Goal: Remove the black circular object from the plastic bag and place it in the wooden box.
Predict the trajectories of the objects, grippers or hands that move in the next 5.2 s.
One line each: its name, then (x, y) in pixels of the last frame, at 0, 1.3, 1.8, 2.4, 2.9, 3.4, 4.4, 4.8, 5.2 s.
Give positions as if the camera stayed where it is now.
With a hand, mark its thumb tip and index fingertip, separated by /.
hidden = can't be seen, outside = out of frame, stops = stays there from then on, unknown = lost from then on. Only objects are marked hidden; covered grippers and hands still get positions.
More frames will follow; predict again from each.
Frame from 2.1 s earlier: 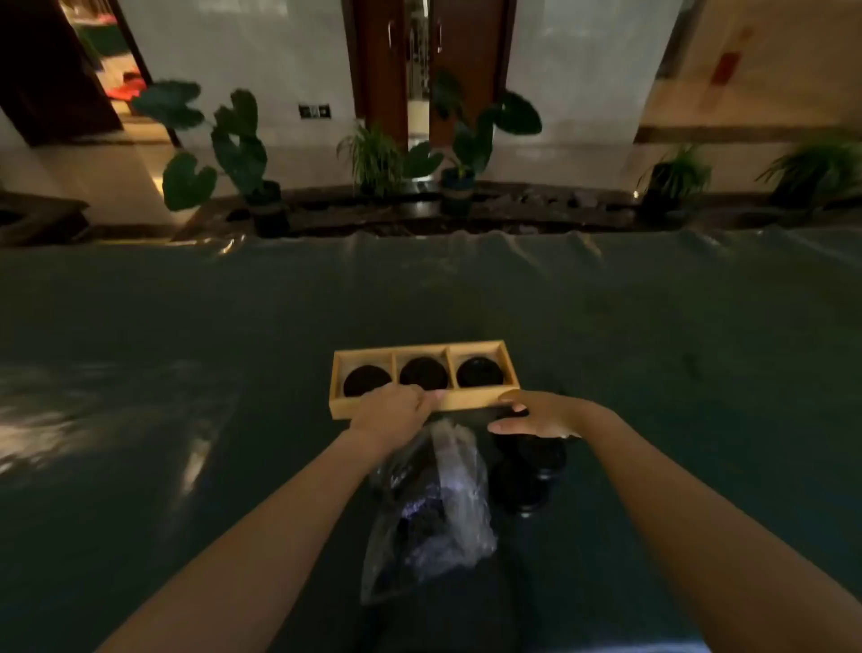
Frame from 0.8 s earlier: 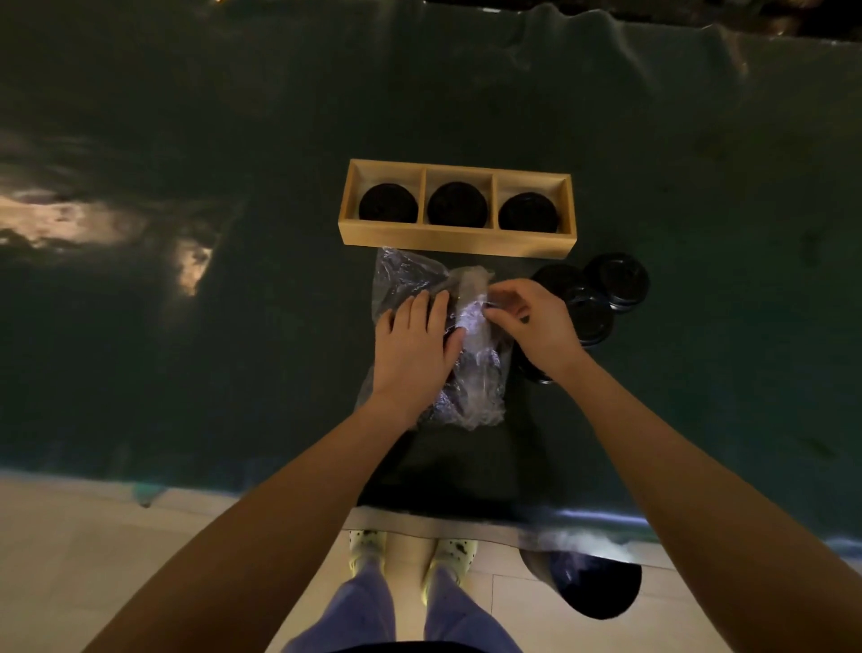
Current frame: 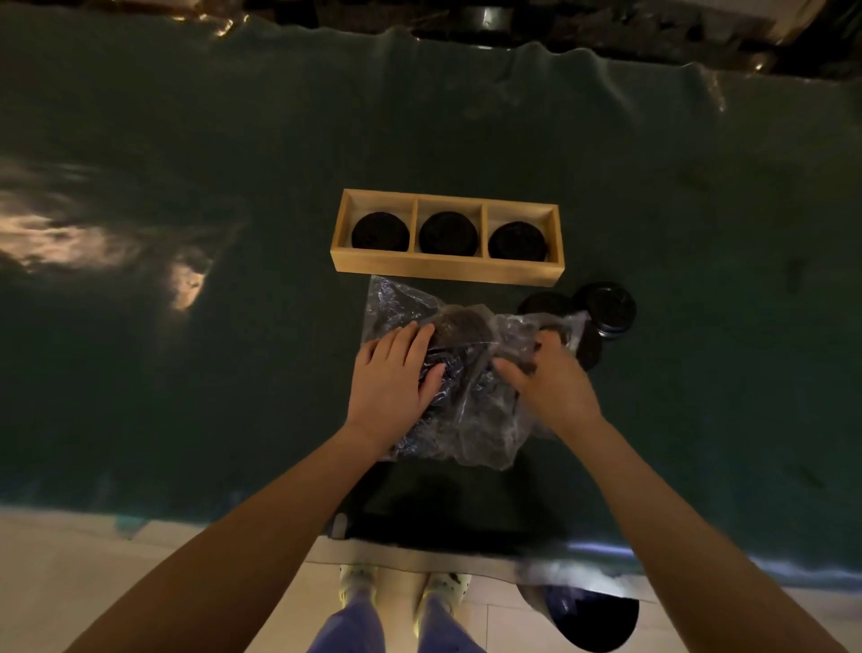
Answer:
clear plastic bag: (465, 380) (492, 385) (490, 391) (488, 399) (486, 403) (494, 396) (479, 378) (486, 348) (484, 346)
stack of black cup lids: hidden hidden (476, 360) (473, 377) (487, 367) (522, 355) (539, 212) (507, 232) (508, 234)
stack of black cup lids: hidden hidden hidden (421, 390) (425, 382) (425, 377) (389, 372) (387, 350) (392, 346)
stack of black cup lids: hidden hidden hidden (393, 397) (397, 388) (394, 385) (353, 382) (351, 363) (357, 357)
left hand: (436, 362)/(422, 330) (439, 358)/(422, 324) (438, 374)/(408, 318) (419, 431)/(395, 339) (419, 427)/(395, 346) (421, 421)/(398, 343) (395, 419)/(365, 337) (397, 397)/(360, 317) (402, 394)/(367, 313)
right hand: (502, 356)/(523, 343) (471, 379)/(455, 314) (462, 396)/(438, 323) (457, 413)/(442, 338) (472, 408)/(460, 331) (507, 400)/(492, 319) (531, 244)/(543, 190) (492, 256)/(508, 200) (490, 223)/(520, 191)

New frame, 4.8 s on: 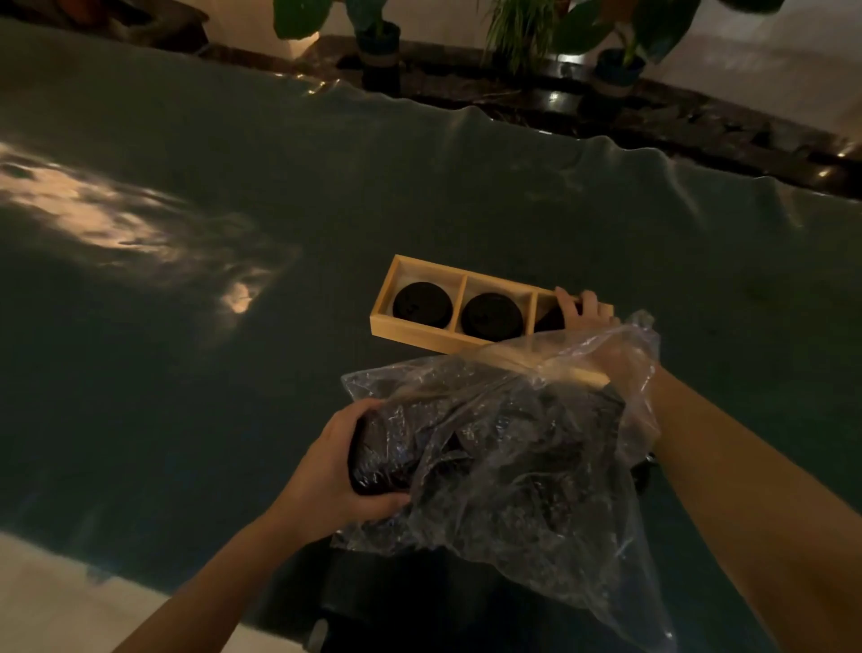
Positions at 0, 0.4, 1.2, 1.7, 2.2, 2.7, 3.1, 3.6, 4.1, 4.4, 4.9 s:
clear plastic bag: (519, 464) (517, 463) (550, 524) (543, 526) (548, 498) (513, 476) (497, 464) (480, 466) (482, 470) (481, 470) (465, 461)
stack of black cup lids: (555, 323) (555, 325) (572, 333) stops
stack of black cup lids: hidden hidden (516, 481) (557, 480) (681, 474) (741, 345) (498, 293) (480, 307) (493, 312) stops
stack of black cup lids: (408, 444) (415, 442) (454, 469) (463, 466) (471, 449) (436, 439) (426, 433) (416, 439) (418, 441) (417, 449) (426, 450)
stack of black cup lids: (368, 452) (375, 449) (407, 469) (415, 469) (433, 447) (397, 438) (388, 433) (377, 442) (376, 447) stops
left hand: (410, 502)/(386, 401) (415, 499)/(395, 401) (439, 536)/(444, 415) (447, 530)/(443, 413) (459, 502)/(452, 400) (423, 487)/(420, 392) (417, 479)/(410, 387) (406, 486)/(398, 394) (402, 491)/(395, 401) (400, 496)/(393, 408) (397, 499)/(387, 410)
right hand: (536, 347)/(560, 290) (538, 313)/(574, 284) (480, 548)/(478, 395) (520, 536)/(530, 414) (637, 515)/(665, 427) (699, 381)/(725, 289) (494, 326)/(493, 262) (460, 316)/(478, 266) (473, 282)/(490, 248) (583, 270)/(575, 253) (464, 481)/(450, 404)

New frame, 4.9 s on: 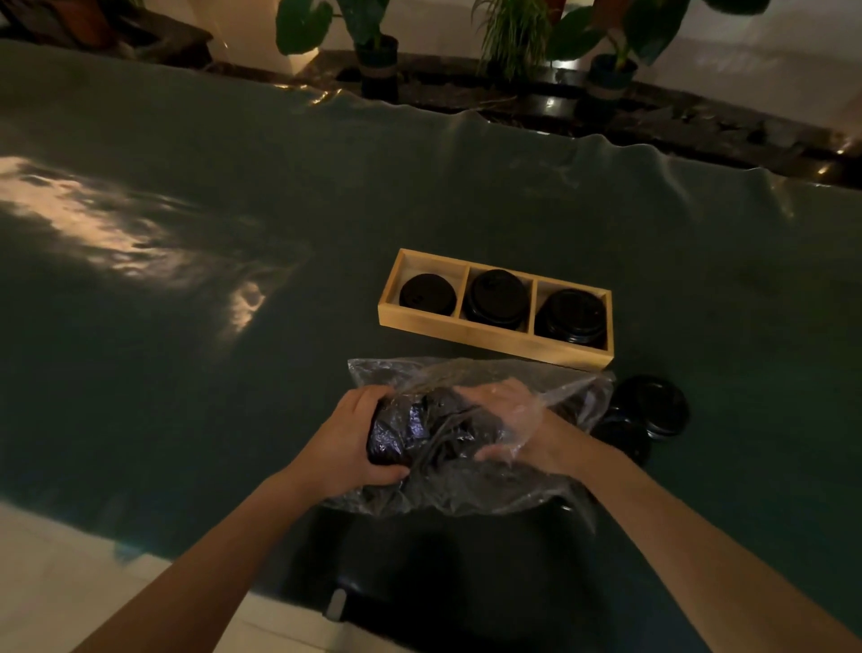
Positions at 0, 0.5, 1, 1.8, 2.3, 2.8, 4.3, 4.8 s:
clear plastic bag: (471, 438) (472, 435) (478, 436) (493, 460) (495, 446) (504, 436) (500, 449) (481, 441)
stack of black cup lids: (434, 428) (421, 431) (402, 432) (506, 437) (653, 414) (483, 230) (426, 281) (426, 281)
stack of black cup lids: (387, 429) (378, 430) (369, 434) (398, 440) (403, 419) (395, 423) (404, 422) (413, 432)
left hand: (407, 475)/(396, 391) (410, 487)/(398, 386) (402, 501)/(379, 370) (420, 483)/(418, 399) (427, 458)/(419, 386) (422, 468)/(416, 395) (423, 470)/(418, 392) (424, 478)/(420, 397)
right hand: (471, 457)/(456, 385) (417, 470)/(406, 385) (379, 475)/(384, 383) (499, 483)/(504, 386) (648, 491)/(625, 360) (453, 248)/(468, 192) (618, 289)/(587, 290) (462, 465)/(444, 396)

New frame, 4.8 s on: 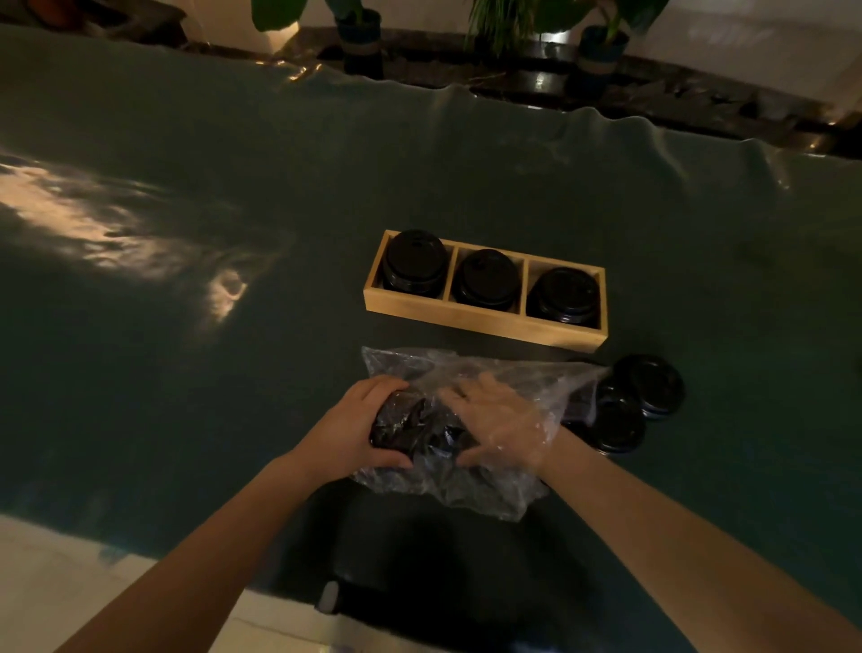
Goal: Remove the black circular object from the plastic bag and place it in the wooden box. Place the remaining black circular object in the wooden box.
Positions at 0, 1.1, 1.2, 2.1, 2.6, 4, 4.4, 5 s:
clear plastic bag: (474, 428) (555, 432) (576, 429) (502, 445) (484, 439) (492, 402) stops
stack of black cup lids: (401, 421) (462, 386) (489, 380) (673, 300) (559, 290) (602, 293) stops
black cup lid: (616, 424) (616, 424) (616, 424) (616, 424) (616, 424) (647, 431) (641, 404) (656, 383)
black cup lid: hidden hidden hidden hidden (579, 464) (582, 446) (569, 449) (581, 385)
left hand: (416, 467)/(410, 385) (470, 433)/(460, 331) (477, 429)/(464, 322) (447, 466)/(455, 398) (440, 455)/(444, 392) (682, 479)/(659, 372) (601, 481)/(577, 389) (613, 413)/(588, 351)

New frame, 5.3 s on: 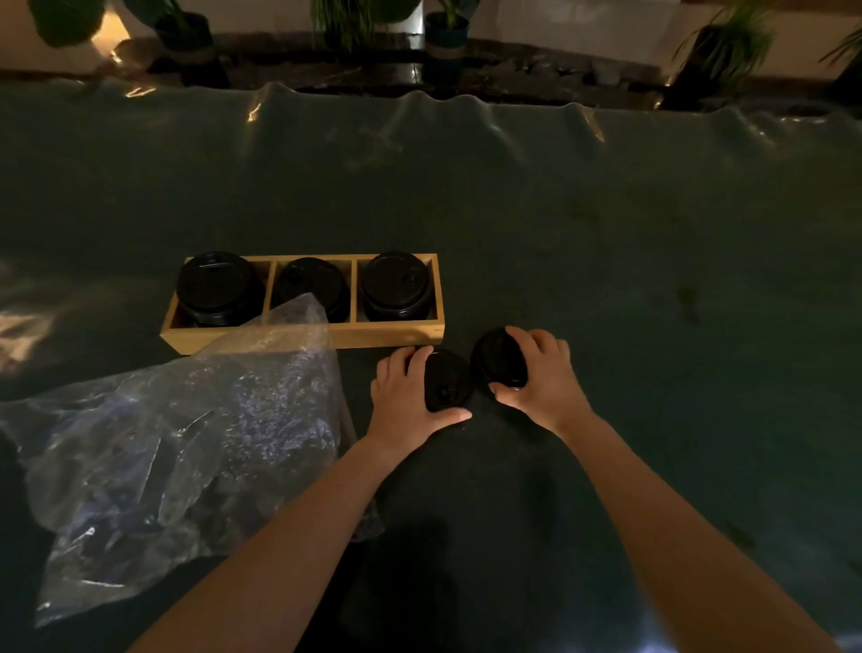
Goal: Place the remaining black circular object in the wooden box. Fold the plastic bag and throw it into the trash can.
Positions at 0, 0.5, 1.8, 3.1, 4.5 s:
clear plastic bag: (189, 458) (189, 458) (189, 458) (182, 432) outside
black cup lid: (501, 357) (432, 376) (382, 271) (278, 286) (278, 286)
black cup lid: (500, 365) (433, 381) (392, 281) hidden hidden
black cup lid: (443, 378) (433, 387) (396, 289) hidden hidden
black cup lid: (443, 386) (431, 392) (386, 290) hidden hidden
left hand: (466, 409)/(428, 345) (414, 417)/(371, 353) (384, 404)/(359, 359) (236, 210)/(207, 173) outside
right hand: (492, 385)/(510, 326) (422, 411)/(435, 344) (376, 295)/(393, 245) (256, 355)/(265, 271) (405, 151)/(360, 210)

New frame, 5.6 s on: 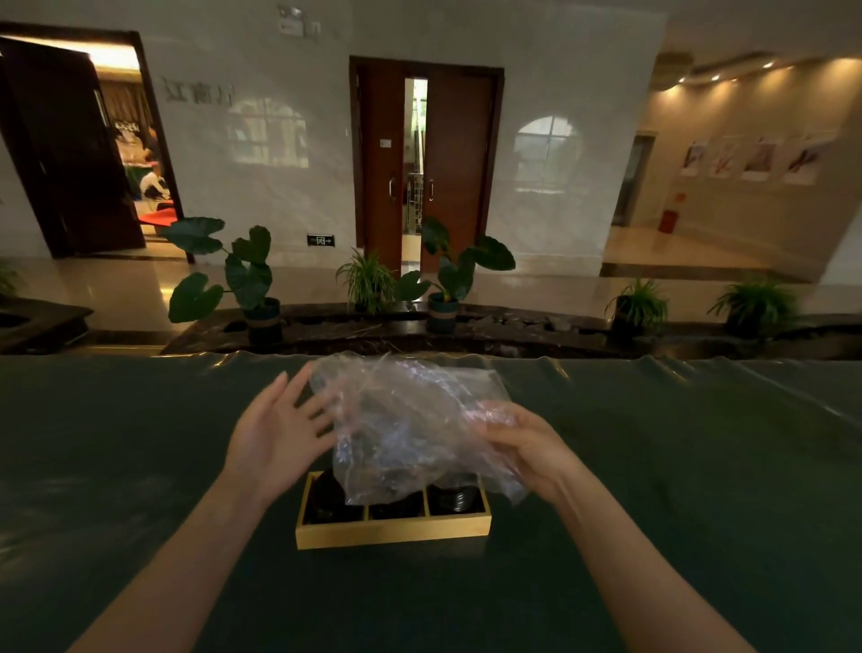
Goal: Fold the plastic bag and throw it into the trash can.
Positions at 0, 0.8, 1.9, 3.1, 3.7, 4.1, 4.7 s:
clear plastic bag: (411, 428) (409, 498) (417, 429) (410, 478) (425, 435) (428, 430) (427, 459)
left hand: (302, 373)/(325, 361) (376, 403)/(395, 371) (396, 433)/(391, 380) (402, 457)/(418, 434) (406, 437)/(401, 405) (391, 430)/(411, 414) (380, 452)/(404, 413)
right hand: (474, 432)/(471, 412) (439, 463)/(428, 453) (448, 424)/(442, 422) (438, 431)/(422, 397) (430, 451)/(437, 413) (445, 440)/(435, 406) (456, 457)/(450, 446)

